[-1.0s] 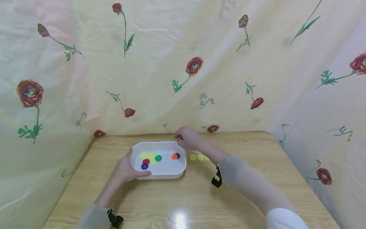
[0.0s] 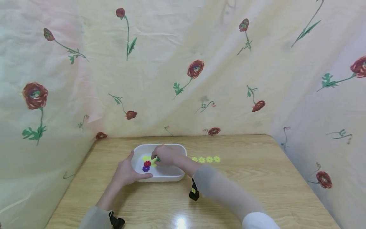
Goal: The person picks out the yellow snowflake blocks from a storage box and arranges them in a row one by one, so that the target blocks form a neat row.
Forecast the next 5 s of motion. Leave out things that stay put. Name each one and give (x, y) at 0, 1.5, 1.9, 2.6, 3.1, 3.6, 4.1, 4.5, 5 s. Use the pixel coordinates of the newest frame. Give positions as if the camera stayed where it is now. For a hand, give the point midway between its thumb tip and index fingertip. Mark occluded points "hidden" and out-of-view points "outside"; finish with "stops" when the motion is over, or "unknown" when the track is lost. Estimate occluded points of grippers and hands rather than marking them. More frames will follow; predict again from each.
yellow snowflake block: (154, 164) (156, 166) (156, 167) (160, 161) (179, 143) (193, 139) (203, 140) (210, 141) (218, 143)
right hand: (160, 162) (163, 168) (164, 172) (166, 164) (183, 147) (198, 141) (207, 142) (215, 143) (223, 145)

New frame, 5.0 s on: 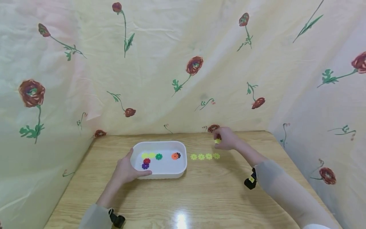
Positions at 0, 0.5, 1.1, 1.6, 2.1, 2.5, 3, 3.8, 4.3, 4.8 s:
yellow snowflake block: (217, 141) (222, 144) (224, 148) (224, 153) stops
right hand: (222, 143) (227, 146) (229, 150) (229, 155) (229, 156) (228, 156) (228, 156) (221, 142) (197, 134) (178, 137)

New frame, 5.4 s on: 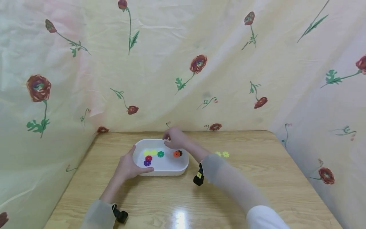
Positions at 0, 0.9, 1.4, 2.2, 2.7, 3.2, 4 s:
yellow snowflake block: (154, 153) (153, 153) (155, 155) (157, 156) (158, 158) (170, 140) (201, 129)
right hand: (170, 141) (157, 155) (161, 156) (163, 158) (164, 160) (173, 143) (205, 131)

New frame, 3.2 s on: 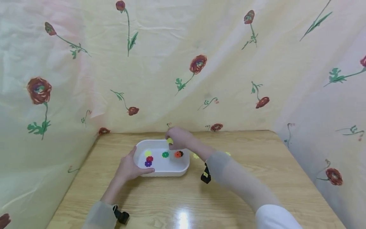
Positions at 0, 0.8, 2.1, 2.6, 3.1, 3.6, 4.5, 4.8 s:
yellow snowflake block: (170, 141) (201, 130) (225, 134) (232, 138) (237, 143) (236, 150) (235, 154) (235, 154)
right hand: (173, 144) (205, 132) (229, 134) (236, 140) (241, 144) (240, 151) (240, 155) (240, 154)

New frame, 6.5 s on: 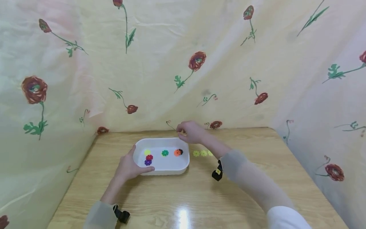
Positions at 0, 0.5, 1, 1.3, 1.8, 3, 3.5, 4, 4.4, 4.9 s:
yellow snowflake block: (148, 153) (148, 153) (148, 153) (148, 153) (148, 153) (155, 156) (166, 141) (186, 131) (197, 131) (210, 132)
right hand: (183, 135) (168, 141) (158, 152) (154, 154) (156, 154) (161, 157) (170, 144) (190, 134) (202, 133) (216, 135)

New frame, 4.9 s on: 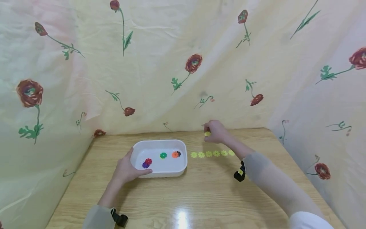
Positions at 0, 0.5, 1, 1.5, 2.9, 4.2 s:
yellow snowflake block: (207, 134) (219, 137) (228, 141) (234, 145) (237, 151) (239, 153)
right hand: (213, 136) (224, 139) (233, 142) (239, 147) (242, 153) (230, 139)

